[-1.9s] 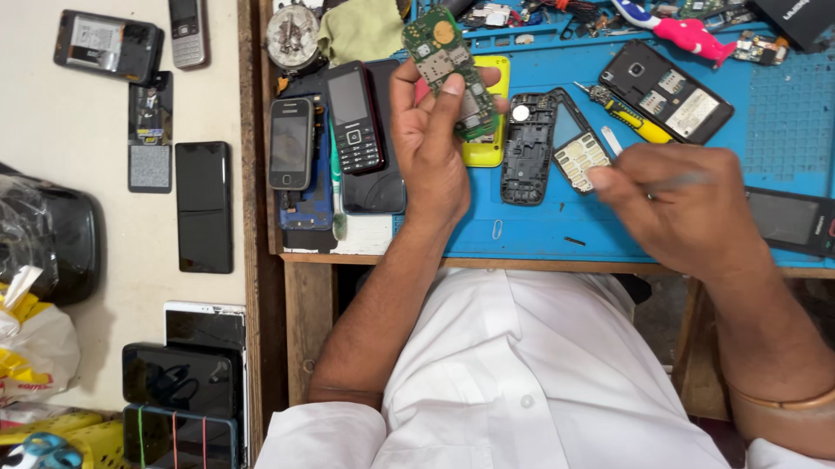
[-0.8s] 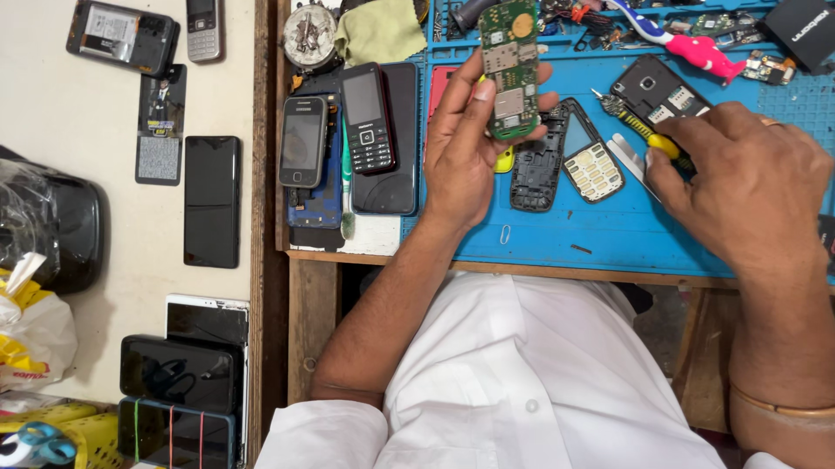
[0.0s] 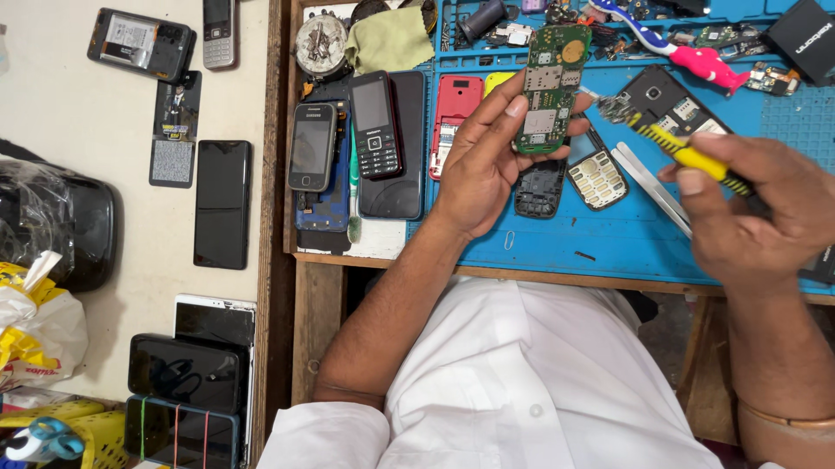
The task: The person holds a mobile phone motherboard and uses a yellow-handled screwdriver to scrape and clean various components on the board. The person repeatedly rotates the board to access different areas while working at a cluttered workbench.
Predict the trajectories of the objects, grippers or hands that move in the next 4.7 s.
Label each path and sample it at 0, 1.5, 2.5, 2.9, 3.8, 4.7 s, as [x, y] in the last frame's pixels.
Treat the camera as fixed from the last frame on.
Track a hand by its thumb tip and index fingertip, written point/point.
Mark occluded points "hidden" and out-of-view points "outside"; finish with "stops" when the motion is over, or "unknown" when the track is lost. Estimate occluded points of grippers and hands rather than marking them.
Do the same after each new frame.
green phone motherboard: [552, 89] [573, 119] [548, 112] [555, 129] [548, 89] [552, 105]
yellow-handled screwdriver: [685, 152] [713, 183] [657, 209] [656, 210] [650, 204] [692, 191]
left hand: [515, 105]/[545, 71] [530, 121]/[569, 104] [511, 109]/[550, 107] [518, 119]/[553, 124] [515, 105]/[552, 75] [502, 103]/[553, 78]
right hand: [687, 163]/[702, 142] [674, 173]/[677, 155] [616, 205]/[623, 180] [618, 205]/[624, 187] [615, 197]/[623, 169] [654, 182]/[668, 149]

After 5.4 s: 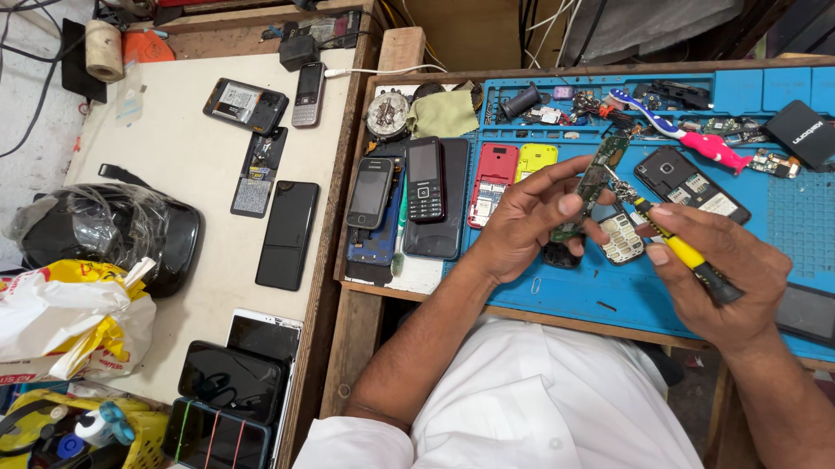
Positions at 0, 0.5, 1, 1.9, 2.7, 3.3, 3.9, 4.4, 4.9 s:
green phone motherboard: [594, 180] [590, 184] [593, 195] [589, 195] [589, 194] [580, 180] [547, 165] [576, 183] [574, 182]
yellow-handled screwdriver: [675, 242] [671, 243] [685, 243] [692, 242] [686, 239] [676, 239] [657, 254] [654, 254] [660, 249]
left hand: [573, 200]/[592, 165] [589, 216]/[595, 162] [582, 217]/[605, 173] [567, 192]/[603, 176] [567, 189]/[602, 190] [561, 186]/[592, 158] [510, 153]/[571, 152] [548, 167]/[606, 192] [544, 172]/[600, 180]
right hand: [653, 240]/[664, 212] [654, 250]/[658, 220] [666, 244]/[668, 214] [669, 241]/[676, 212] [666, 237]/[670, 211] [657, 239]/[662, 210] [639, 256]/[640, 225] [636, 256]/[638, 225] [644, 251]/[644, 222]

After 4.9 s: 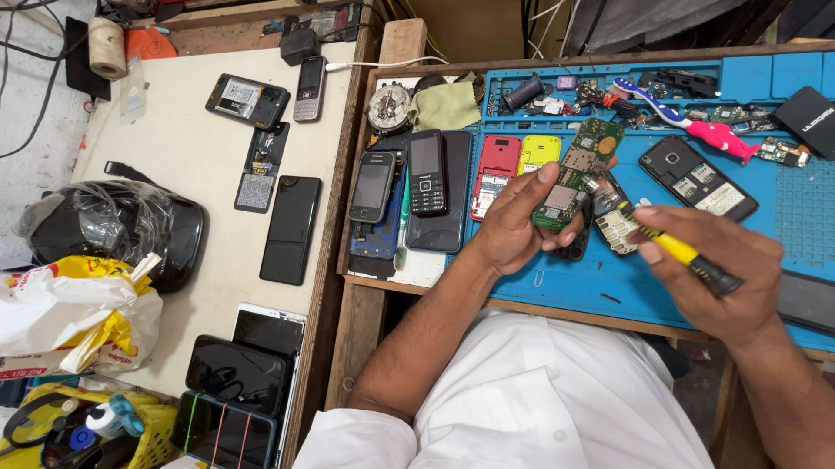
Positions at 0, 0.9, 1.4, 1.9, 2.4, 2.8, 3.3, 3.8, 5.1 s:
green phone motherboard: [578, 173] [576, 171] [578, 166] [578, 178] [576, 173] [572, 182] [566, 181] [558, 168] [579, 188]
yellow-handled screwdriver: [665, 241] [678, 250] [677, 244] [665, 244] [673, 241] [674, 249] [669, 253] [642, 263] [651, 261]
left hand: [547, 164]/[604, 172] [544, 161]/[599, 184] [544, 158]/[598, 176] [555, 172]/[582, 169] [560, 177]/[573, 166] [559, 177]/[551, 190] [553, 173]/[548, 186] [547, 162]/[555, 172] [553, 168]/[598, 150]
right hand: [649, 243]/[648, 214] [654, 241]/[655, 219] [653, 236]/[657, 210] [643, 237]/[645, 216] [653, 232]/[654, 218] [653, 239]/[651, 227] [644, 242]/[644, 227] [632, 262]/[630, 238] [635, 261]/[630, 234]

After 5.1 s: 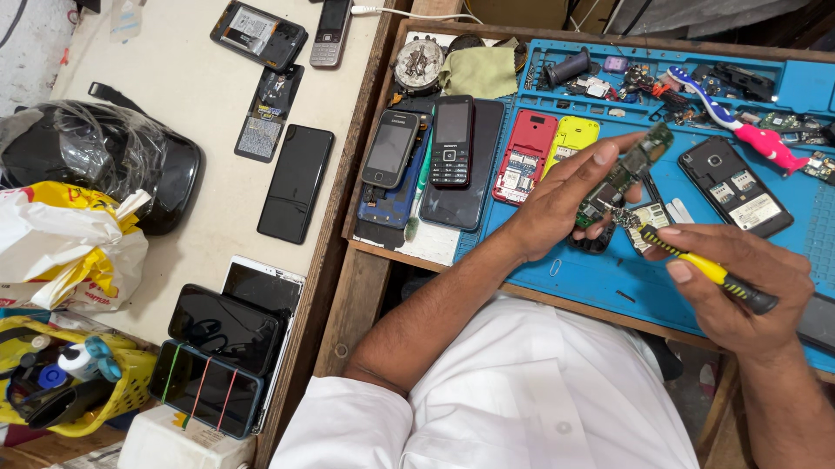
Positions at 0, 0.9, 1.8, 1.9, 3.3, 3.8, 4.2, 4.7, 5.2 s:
yellow-handled screwdriver: [691, 259] [708, 251] [697, 252] [705, 247] [695, 248] [693, 252] [689, 252] stops
left hand: [604, 149]/[648, 135] [604, 150]/[654, 150] [608, 150]/[646, 134] [602, 145]/[639, 132] [610, 152]/[651, 140] [607, 153]/[645, 137] [611, 155]/[650, 138] [608, 151]/[645, 134] [606, 152]/[628, 121]
right hand: [674, 258]/[673, 230] [689, 245]/[692, 220] [676, 243]/[684, 217] [683, 239]/[689, 213] [677, 240]/[685, 214] [671, 243]/[679, 219] [671, 246]/[677, 221] stops

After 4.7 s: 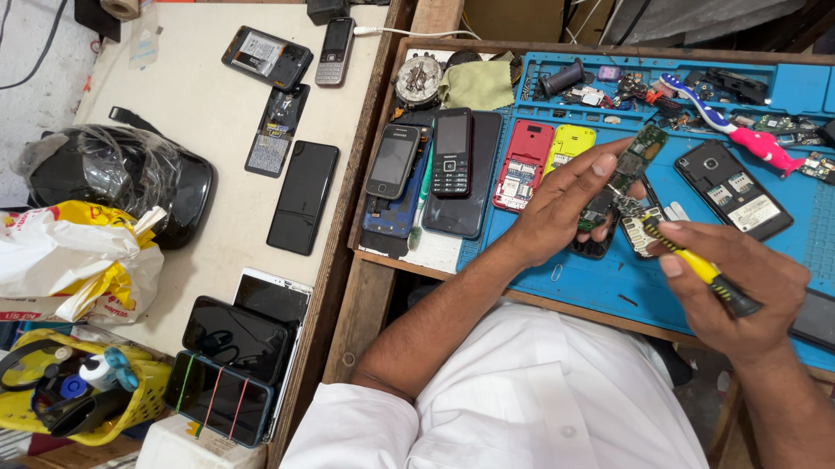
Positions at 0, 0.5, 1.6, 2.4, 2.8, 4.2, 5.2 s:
green phone motherboard: [622, 177] [620, 171] [577, 136] [560, 141] [569, 145] [587, 150] [591, 151]
left hand: [605, 159]/[642, 142] [603, 161]/[625, 130] [563, 138]/[572, 95] [566, 137]/[592, 108] [573, 142]/[594, 111] [555, 135]/[598, 134] [558, 136]/[598, 137]

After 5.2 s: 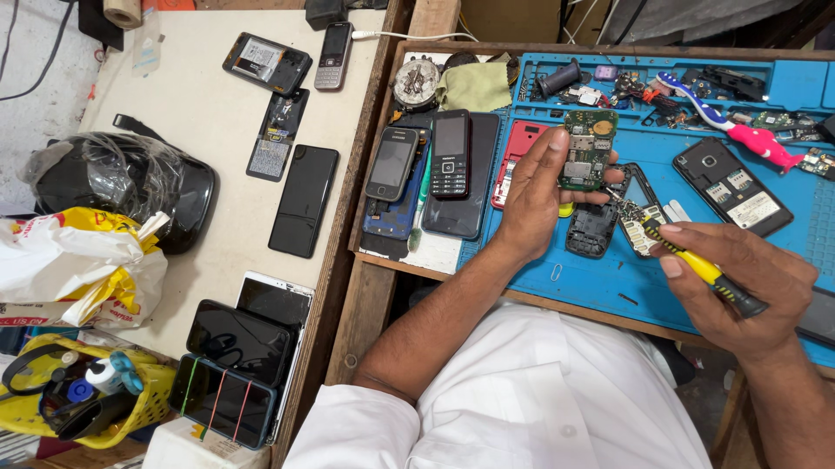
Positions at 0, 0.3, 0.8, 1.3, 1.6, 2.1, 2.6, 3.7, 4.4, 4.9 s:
yellow-handled screwdriver: [690, 258] [690, 258] [692, 259] [692, 259] [692, 258] [689, 259] [688, 258] [692, 257] [688, 239] [700, 236]
left hand: [555, 136]/[596, 136] [556, 134]/[597, 136] [556, 134]/[597, 134] [593, 153]/[599, 139] [603, 161]/[598, 140] [610, 170]/[597, 153] [608, 169]/[595, 156] [598, 159]/[598, 150] [587, 152]/[617, 131] [591, 149]/[616, 132]
right hand: [669, 251]/[675, 228] [668, 250]/[675, 226] [672, 249]/[676, 228] [669, 250]/[677, 227] [669, 249]/[674, 227] [668, 251]/[675, 228] [668, 250]/[675, 227] [671, 248]/[676, 226] [662, 233]/[673, 206] [679, 233]/[687, 205]

